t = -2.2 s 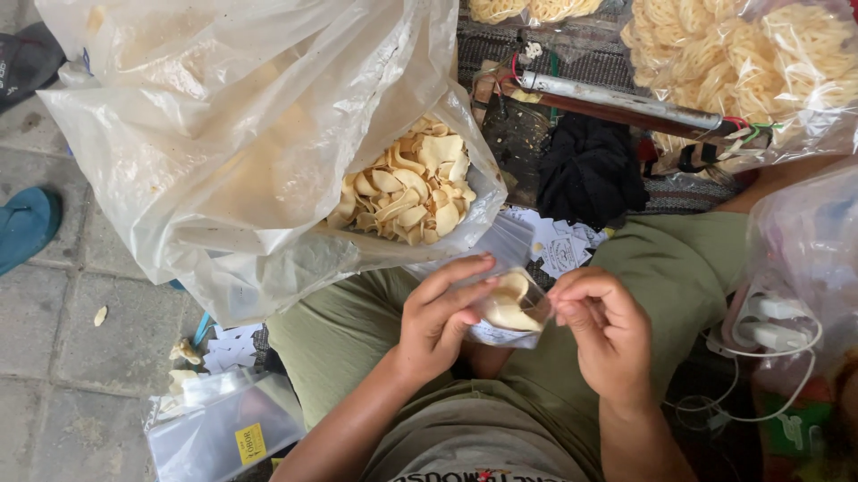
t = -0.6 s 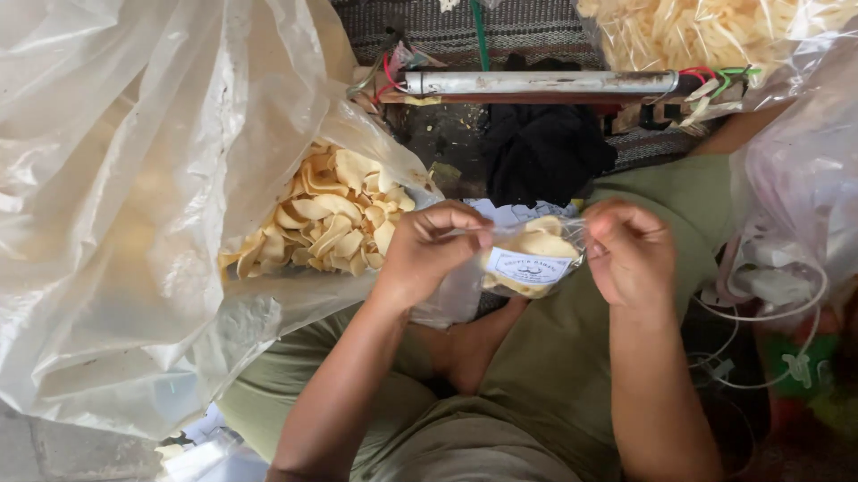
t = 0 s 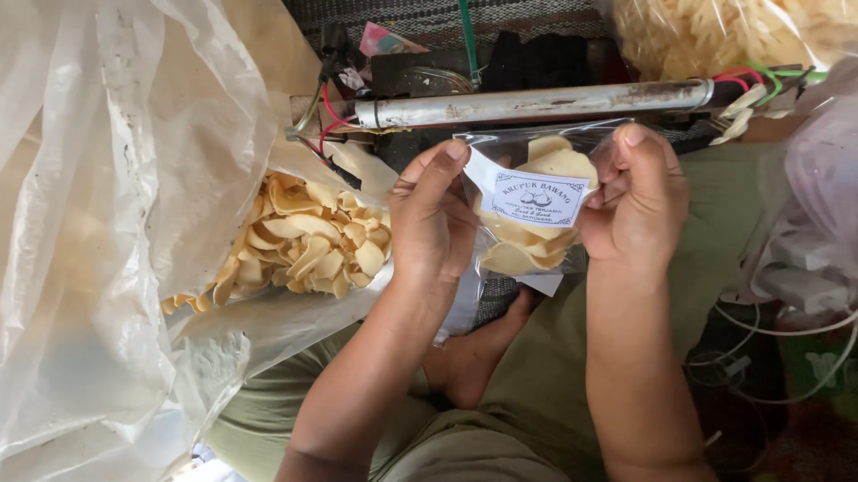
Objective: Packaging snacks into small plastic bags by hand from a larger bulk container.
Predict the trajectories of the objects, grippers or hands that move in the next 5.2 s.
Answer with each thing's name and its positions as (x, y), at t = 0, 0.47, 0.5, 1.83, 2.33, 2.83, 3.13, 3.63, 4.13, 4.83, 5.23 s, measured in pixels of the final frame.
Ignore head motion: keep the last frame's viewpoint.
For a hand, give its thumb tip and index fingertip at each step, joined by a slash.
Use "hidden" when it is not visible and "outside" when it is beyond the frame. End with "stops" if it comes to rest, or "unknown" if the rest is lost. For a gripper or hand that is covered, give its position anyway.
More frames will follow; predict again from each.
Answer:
small clear labeled bag of crackers: (534, 199) (533, 195) (533, 195) (531, 352) outside (542, 448) hidden hidden hidden hidden hidden
small clear plastic bag: hidden hidden hidden hidden hidden hidden (453, 254) (446, 290) (397, 452) outside outside
left hand: (469, 144)/(468, 144) (458, 140)/(460, 139) (458, 140)/(460, 140) (509, 398)/(506, 385) outside outside/(474, 433) (462, 300)/(449, 266) (461, 309)/(460, 302) (400, 427)/(401, 407) outside/(267, 465) outside/(270, 476)
right hand: (626, 131)/(620, 154) (632, 124)/(622, 154) (633, 124)/(623, 155) (545, 360)/(532, 350) outside/(601, 378) (519, 455)/(583, 384) outside (483, 341)/(463, 329) (409, 438)/(390, 452) (337, 421)/(329, 408) (284, 252)/(281, 246)

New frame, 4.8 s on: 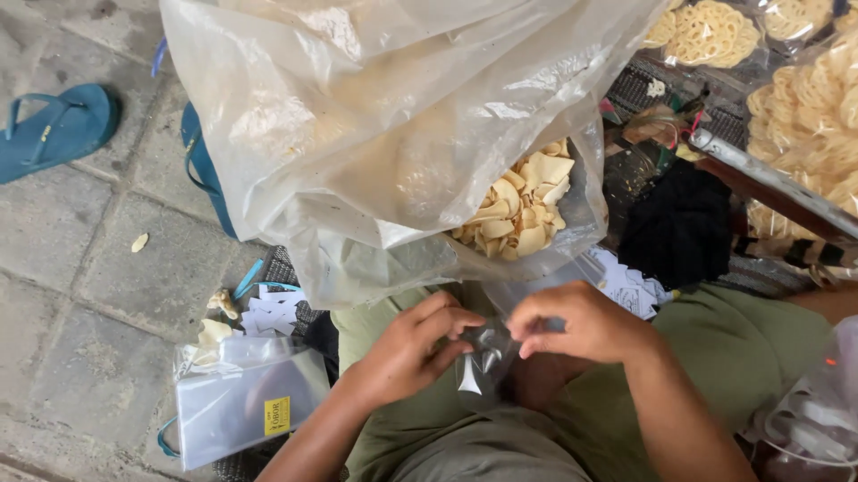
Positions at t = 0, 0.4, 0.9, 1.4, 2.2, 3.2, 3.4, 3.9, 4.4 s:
small clear plastic bag: (485, 361) (468, 372) (475, 371) (513, 344) (544, 314) (537, 345) (520, 397) (478, 323) (532, 339)
handful of pale crackers: hidden hidden (479, 223) (557, 189) (581, 249) (525, 354) (492, 429) (465, 344) (509, 363)
large pale cracker: hidden hidden hidden hidden hidden hidden hidden (472, 217) (587, 334)
left hand: (475, 345)/(484, 321) (443, 346)/(437, 344) (464, 359)/(442, 351) (518, 310)/(519, 302) (560, 284)/(564, 283) (562, 407)/(589, 294) (488, 442)/(518, 381) (464, 371)/(459, 295) (501, 379)/(505, 308)
right hand: (521, 326)/(515, 314) (461, 200)/(458, 195) (494, 222)/(480, 199) (565, 220)/(587, 182) (603, 282)/(586, 211) (568, 342)/(559, 335) (591, 364)/(555, 333) (486, 217)/(481, 206) (637, 329)/(636, 316)

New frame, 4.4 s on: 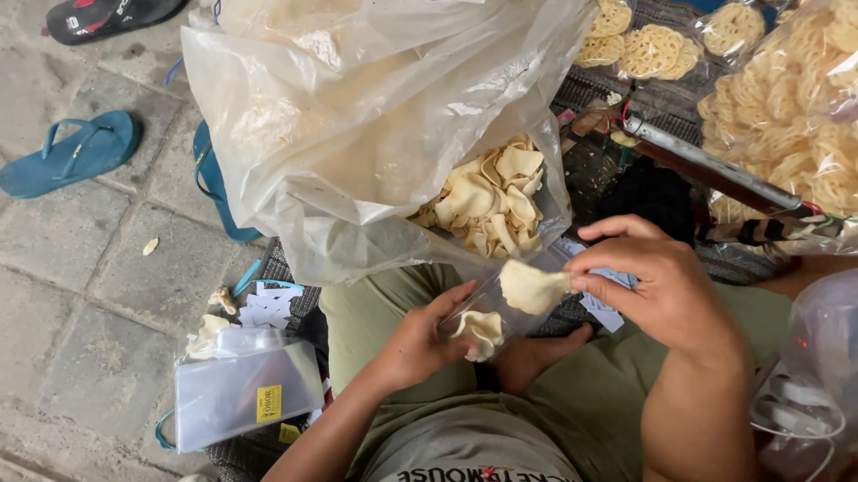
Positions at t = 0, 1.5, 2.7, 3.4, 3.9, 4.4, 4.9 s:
small clear plastic bag: (499, 311) (422, 323) (486, 293) (503, 310) (502, 337) (493, 359) (483, 345)
handful of pale crackers: (479, 333) (428, 365) (462, 320) (477, 339) hidden hidden hidden
large pale cracker: (534, 285) (421, 317) (475, 298) (499, 322) hidden hidden hidden
few curled pale crackers: hidden (477, 202) (558, 274) (585, 294) (536, 330) (515, 349) (503, 336)
left hand: (472, 349)/(473, 283) (389, 373)/(419, 270) (479, 343)/(473, 252) (486, 362)/(496, 270) (483, 382)/(504, 293) (472, 399)/(491, 318) (466, 388)/(484, 311)
right hand: (576, 277)/(573, 265) (462, 224)/(466, 186) (531, 298)/(519, 278) (560, 324)/(538, 286) (533, 358)/(528, 302) (457, 227)/(439, 197) (461, 201)/(460, 191)

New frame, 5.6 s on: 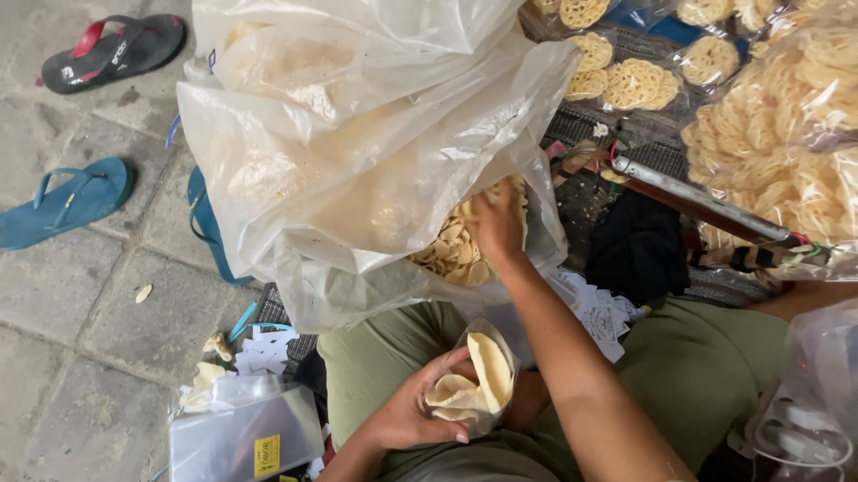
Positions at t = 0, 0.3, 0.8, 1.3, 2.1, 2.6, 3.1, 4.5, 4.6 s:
small clear plastic bag: (473, 382) (469, 374) (467, 318) (505, 339) (529, 384) (532, 389) (537, 384) (512, 407) (528, 401)
few curled pale crackers: (491, 368) (488, 359) (480, 283) hidden hidden hidden hidden hidden hidden
bunch of curved pale crackers: hidden (464, 218) (526, 204) (515, 314) (548, 365) (561, 364) (575, 370) (514, 397) (522, 400)
left hand: (465, 436)/(471, 349) (465, 426)/(471, 341) (468, 370)/(449, 274) (489, 386)/(492, 299) (519, 433)/(531, 332) (517, 429)/(532, 334) (514, 422)/(529, 325) (518, 430)/(536, 352) (525, 433)/(543, 353)
right hand: (463, 217)/(474, 199) (463, 229)/(461, 219) (535, 216)/(541, 201) (534, 314)/(523, 299) (599, 365)/(569, 336) (579, 365)/(566, 340) (595, 359)/(593, 345) (521, 383)/(527, 387) (562, 369)/(548, 353)

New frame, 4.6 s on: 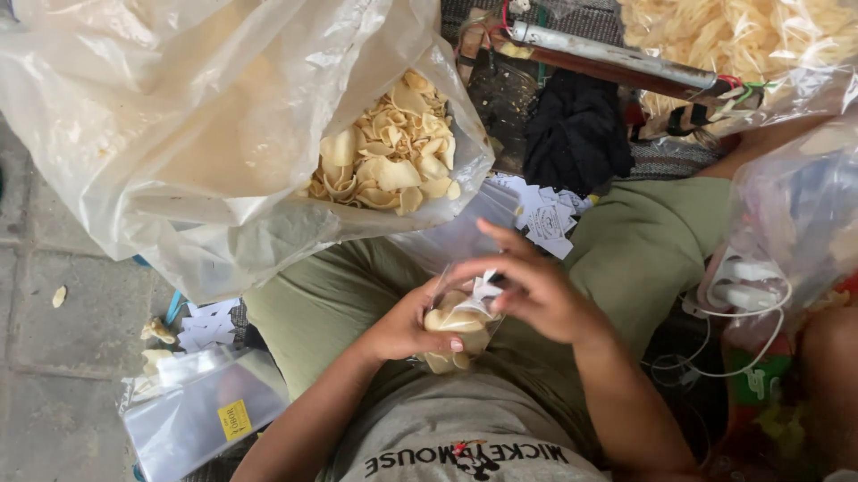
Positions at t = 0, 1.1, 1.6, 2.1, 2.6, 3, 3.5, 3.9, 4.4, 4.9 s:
small clear plastic bag: (461, 319) (463, 309) (469, 289) (515, 297) (543, 256) (539, 220) (561, 187) (576, 140) (577, 135) (632, 105)
white printed paper label: hidden (546, 212) (530, 254) (502, 326) (522, 282) (545, 235) (564, 195) (577, 147) (578, 140) (573, 184)
bunch of curved pale crackers: (456, 319) (461, 301) hidden hidden hidden hidden hidden hidden hidden hidden
left hand: (462, 349)/(471, 267) (466, 333)/(468, 243) (471, 333)/(478, 227) (482, 291)/(513, 257) (503, 225)/(494, 234) (522, 218)/(531, 203) (550, 136)/(546, 137) (538, 90)/(537, 93) (541, 78)/(539, 83) (601, 113)/(598, 113)
right hand: (486, 280)/(474, 266) (549, 214)/(553, 216) (475, 313)/(493, 309) (558, 277)/(558, 266) (630, 244)/(635, 247) (581, 235)/(588, 210) (629, 168)/(629, 171) (642, 111)/(643, 123) (645, 104)/(641, 113) (639, 141)/(679, 127)

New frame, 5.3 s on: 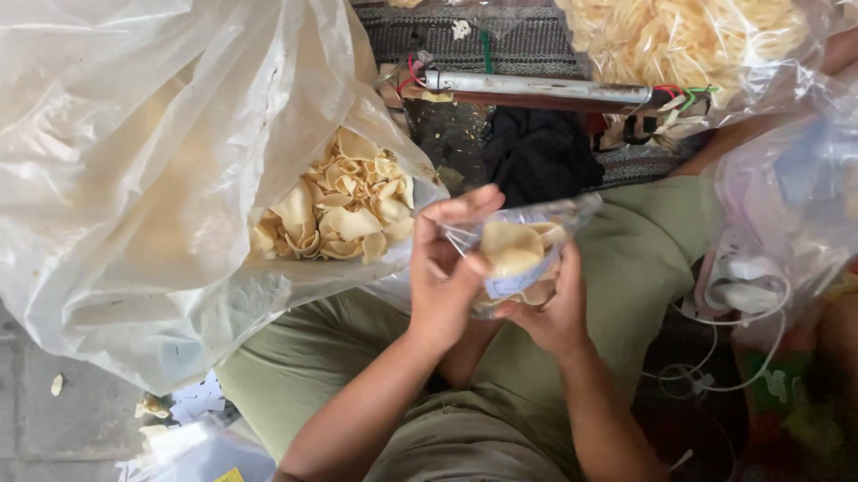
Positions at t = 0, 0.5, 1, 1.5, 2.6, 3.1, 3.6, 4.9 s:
small clear plastic bag: (516, 254) (840, 220) hidden hidden hidden hidden hidden hidden
small clear plastic bag: hidden (451, 258) (467, 356) (418, 379) (370, 356) (389, 359) (375, 322) (369, 333)
handful of pale crackers: hidden hidden hidden hidden (380, 200) (386, 249) (347, 231) (384, 262)
left hand: (483, 250)/(463, 213) (460, 297)/(445, 268) (437, 354)/(458, 301) (412, 334)/(401, 323) (332, 349)/(337, 343) (370, 326)/(374, 319) (354, 295)/(357, 289) (357, 313)/(362, 310)
right hand: (485, 318)/(540, 234) (796, 331)/(746, 262) (474, 332)/(464, 292) (413, 342)/(392, 333) (385, 206)/(370, 182) (401, 256)/(372, 231) (361, 265)/(341, 213) (421, 293)/(383, 252)

